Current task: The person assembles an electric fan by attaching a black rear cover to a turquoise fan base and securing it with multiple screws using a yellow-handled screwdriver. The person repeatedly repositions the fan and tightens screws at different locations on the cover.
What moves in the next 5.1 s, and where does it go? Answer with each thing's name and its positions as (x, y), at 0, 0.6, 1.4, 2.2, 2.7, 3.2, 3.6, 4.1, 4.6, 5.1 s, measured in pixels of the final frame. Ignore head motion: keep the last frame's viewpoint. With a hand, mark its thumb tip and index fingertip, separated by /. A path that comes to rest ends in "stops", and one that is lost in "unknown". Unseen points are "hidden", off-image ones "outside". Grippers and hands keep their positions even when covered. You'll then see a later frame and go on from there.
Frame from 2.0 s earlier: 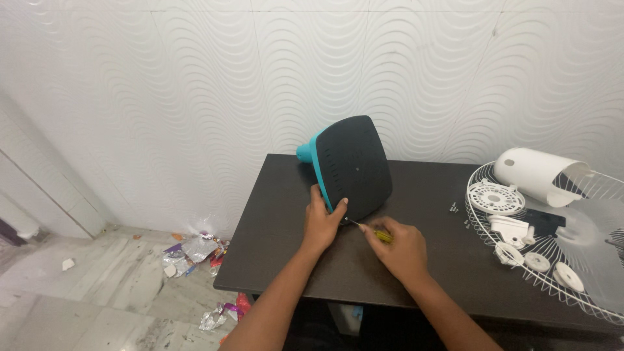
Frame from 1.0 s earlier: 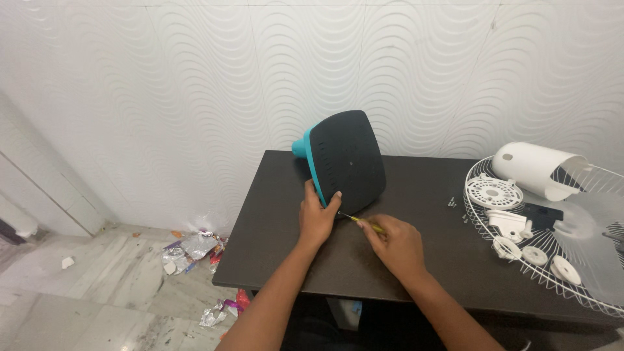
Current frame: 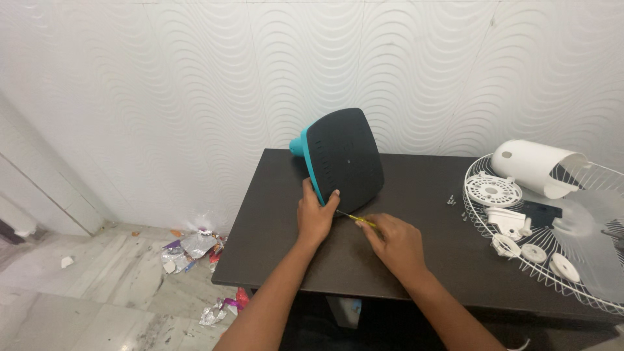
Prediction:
yellow-handled screwdriver: (367, 222) (361, 224) (367, 225) (357, 231) (342, 232) (339, 233) (342, 235) (346, 238) (351, 240) (356, 243)
small silver screw: (338, 211) (340, 214) (340, 213) (338, 214) (338, 218) (337, 218) (339, 221) stops
right hand: (358, 224)/(366, 220) (357, 231)/(364, 222) (362, 228)/(370, 224) (352, 229)/(361, 219) (356, 227)/(361, 218) (354, 226)/(361, 220) (356, 231)/(357, 227) (360, 236)/(362, 226) (359, 238)/(359, 230) (352, 233)/(357, 227)

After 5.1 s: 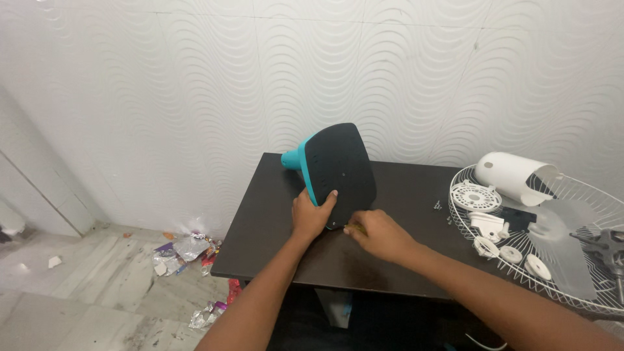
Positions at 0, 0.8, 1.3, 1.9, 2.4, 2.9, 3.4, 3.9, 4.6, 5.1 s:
turquoise fan base with black cover: (337, 174) (338, 173) (337, 172) (322, 168) (317, 168) (318, 167) (318, 164) (313, 162) (340, 172) (353, 173)
yellow-handled screwdriver: (357, 227) (364, 226) (368, 226) (401, 210) stops
small silver screw: (333, 224) (338, 221) (337, 152) stops
small silver screw: hidden hidden hidden hidden hidden (403, 200) (349, 213) (354, 210) (348, 215) (340, 220)
left hand: (335, 192)/(327, 189) (335, 192)/(327, 191) (335, 192)/(324, 190) (308, 178)/(293, 172) (304, 178)/(286, 174) (305, 178)/(286, 172) (321, 196)/(293, 182) (310, 185)/(293, 179) (328, 188)/(315, 178) (341, 196)/(327, 176)
right hand: (347, 232)/(352, 226) (350, 236)/(346, 226) (365, 240)/(363, 231) (440, 201)/(439, 195) (441, 205)/(444, 200) (404, 203)/(407, 198) (349, 213)/(354, 212) (355, 211)/(353, 206) (350, 218)/(347, 213) (347, 223)/(344, 217)

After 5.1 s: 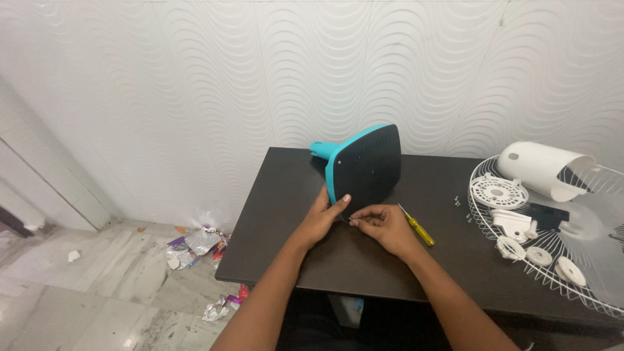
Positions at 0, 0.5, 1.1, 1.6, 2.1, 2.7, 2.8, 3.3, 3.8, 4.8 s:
yellow-handled screwdriver: (416, 225) (416, 225) (416, 225) (416, 225) (416, 225) (407, 219) (408, 220) (371, 227) (374, 229) (377, 235)
left hand: (350, 195)/(335, 172) (351, 199)/(346, 184) (351, 208)/(345, 186) (350, 205)/(347, 189) (352, 206)/(348, 191) (345, 199)/(334, 178) (344, 198)/(332, 177) (349, 201)/(336, 179) (349, 204)/(340, 186) (352, 205)/(344, 188)
right hand: (356, 223)/(353, 217) (356, 222)/(354, 218) (352, 226)/(355, 221) (352, 226)/(355, 220) (350, 225)/(356, 222) (399, 224)/(415, 200) (401, 226)/(416, 219) (376, 232)/(371, 219) (377, 232)/(371, 219) (373, 237)/(372, 226)

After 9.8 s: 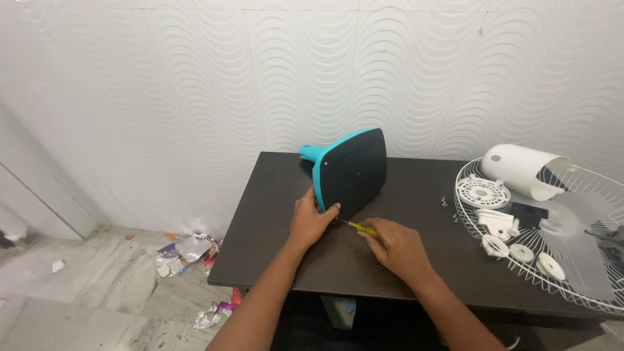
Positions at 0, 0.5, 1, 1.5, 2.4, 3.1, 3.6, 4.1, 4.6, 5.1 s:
yellow-handled screwdriver: (364, 228) (364, 230) (365, 230) (365, 231) (360, 229) (364, 230) (352, 226) stops
left hand: (337, 207)/(327, 192) (339, 206)/(329, 189) (339, 207)/(329, 193) (340, 207)/(330, 191) (339, 207)/(331, 192) (338, 206)/(330, 194) (339, 205)/(331, 204) (340, 207)/(333, 203) (338, 206)/(331, 206) (337, 206)/(330, 207)
right hand: (363, 235)/(365, 223) (362, 236)/(366, 226) (365, 237)/(369, 224) (360, 238)/(366, 226) (361, 238)/(359, 226) (357, 237)/(364, 228) (351, 235)/(356, 225) (352, 233)/(356, 225) (361, 239)/(354, 227) (347, 239)/(350, 231)

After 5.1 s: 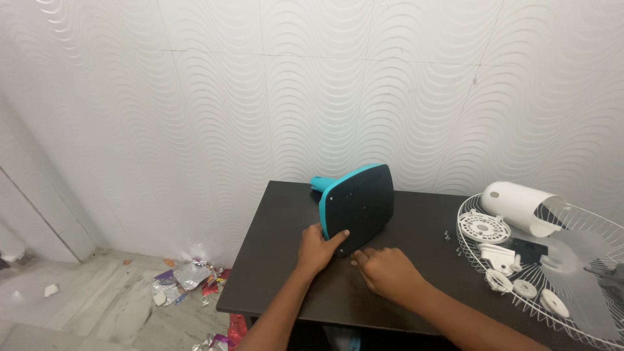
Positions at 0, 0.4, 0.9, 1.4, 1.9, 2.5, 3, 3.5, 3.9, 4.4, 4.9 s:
turquoise fan base with black cover: (357, 206) (358, 206) (360, 206) (329, 200) (328, 199) (328, 199) (331, 198) (340, 208) (345, 207) (351, 195) (353, 193)
yellow-handled screwdriver: (358, 256) (357, 256) (392, 259) stops
small silver screw: (341, 252) (342, 251) (296, 229) stops
small silver screw: hidden hidden hidden hidden hidden hidden (389, 243) (392, 236) stops
left hand: (346, 233)/(339, 234) (347, 231)/(339, 235) (349, 233)/(340, 231) (307, 212)/(280, 208) (306, 212)/(285, 209) (306, 212)/(285, 208) (304, 207)/(289, 196) (326, 175)/(311, 162) (338, 194)/(316, 176) (345, 223)/(330, 201) (338, 213)/(328, 209)
right hand: (356, 266)/(358, 258) (356, 264)/(355, 261) (385, 262)/(395, 257) (430, 237)/(431, 231) (451, 234)/(451, 234) (443, 236)/(442, 234) (394, 246)/(390, 240) (396, 245)/(391, 238) (397, 243)/(393, 233) (394, 237)/(394, 228) (394, 235)/(394, 232)

